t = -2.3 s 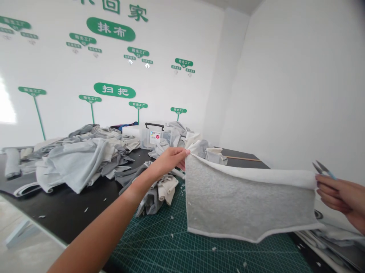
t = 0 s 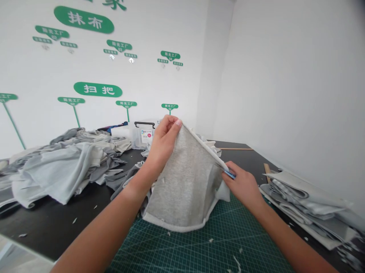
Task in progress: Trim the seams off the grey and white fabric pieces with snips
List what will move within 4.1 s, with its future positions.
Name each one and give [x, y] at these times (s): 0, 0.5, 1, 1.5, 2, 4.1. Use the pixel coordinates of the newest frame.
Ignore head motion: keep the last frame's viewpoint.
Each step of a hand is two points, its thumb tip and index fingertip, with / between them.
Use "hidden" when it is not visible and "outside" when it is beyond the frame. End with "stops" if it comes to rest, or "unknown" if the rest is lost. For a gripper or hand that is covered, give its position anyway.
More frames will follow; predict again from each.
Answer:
light grey fabric piece with white edges: [185, 182] [189, 167] [213, 175] [215, 184] [213, 185] [171, 154]
blue-handled thread snips: [228, 172] [265, 167] [302, 154] [305, 150] [302, 151] hidden
left hand: [182, 121]/[180, 128] [168, 114]/[165, 119] [162, 125]/[160, 129] [172, 131]/[169, 137] [173, 135]/[171, 141] [144, 150]/[149, 139]
right hand: [226, 173]/[224, 172] [256, 169]/[260, 174] [283, 157]/[301, 171] [287, 152]/[299, 164] [286, 152]/[298, 167] unknown

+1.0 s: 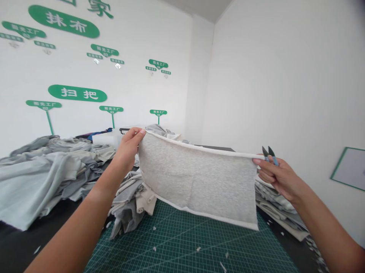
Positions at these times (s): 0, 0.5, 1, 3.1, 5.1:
light grey fabric piece with white edges: [197, 180] [198, 189] [197, 190] [154, 162] [19, 182]
dark grey fabric piece: [93, 194] [93, 194] [93, 194] [93, 194] [102, 158]
left hand: [146, 132]/[145, 137] [156, 138]/[153, 145] [157, 143]/[156, 149] [126, 159]/[131, 147] [80, 147]/[81, 147]

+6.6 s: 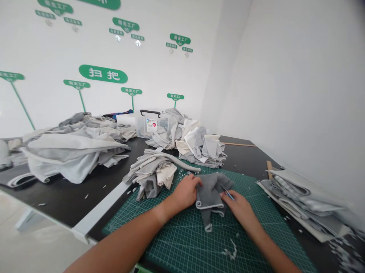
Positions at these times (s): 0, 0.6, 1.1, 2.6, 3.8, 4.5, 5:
dark grey fabric piece: [212, 193] [219, 199] [212, 191] [256, 175] [258, 192] [222, 196] [207, 199]
blue-handled thread snips: [228, 193] [232, 193] [221, 202] hidden hidden [287, 209] [242, 196]
left hand: [193, 187]/[202, 186] [200, 183]/[201, 182] [205, 188]/[208, 190] [209, 165]/[202, 166] [188, 177]/[186, 175] [179, 185]/[186, 186] [238, 199]/[237, 198]
right hand: [223, 193]/[222, 196] [224, 190]/[222, 190] [215, 201]/[215, 195] unknown

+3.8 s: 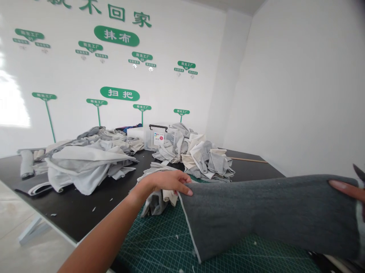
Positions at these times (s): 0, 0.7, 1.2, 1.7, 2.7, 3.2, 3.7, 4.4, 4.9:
dark grey fabric piece: [268, 215] [231, 216] [216, 218] [214, 224] [216, 223] [215, 222] [214, 221] [212, 220] [210, 218]
blue-handled thread snips: hidden [304, 238] [252, 219] [246, 221] [250, 222] [249, 226] [251, 222] [247, 223] hidden
left hand: [193, 193]/[191, 191] [184, 202]/[191, 204] [246, 221]/[246, 221] [235, 219]/[233, 221] [231, 214]/[230, 215] [234, 219]/[234, 223] [232, 215]/[233, 216] [231, 217]/[230, 217] [231, 213]/[231, 216]

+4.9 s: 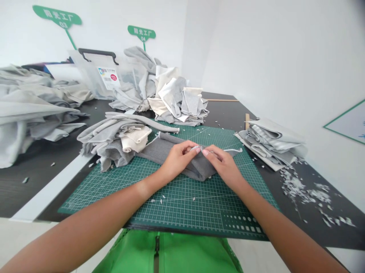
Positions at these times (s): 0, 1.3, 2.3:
dark grey fabric piece: [180, 158] [183, 158] [201, 158]
left hand: [200, 150]/[200, 152] [202, 151]/[202, 154] [193, 166]/[183, 171]
right hand: [206, 152]/[202, 157] [207, 153]/[206, 163] [243, 139]/[243, 144]

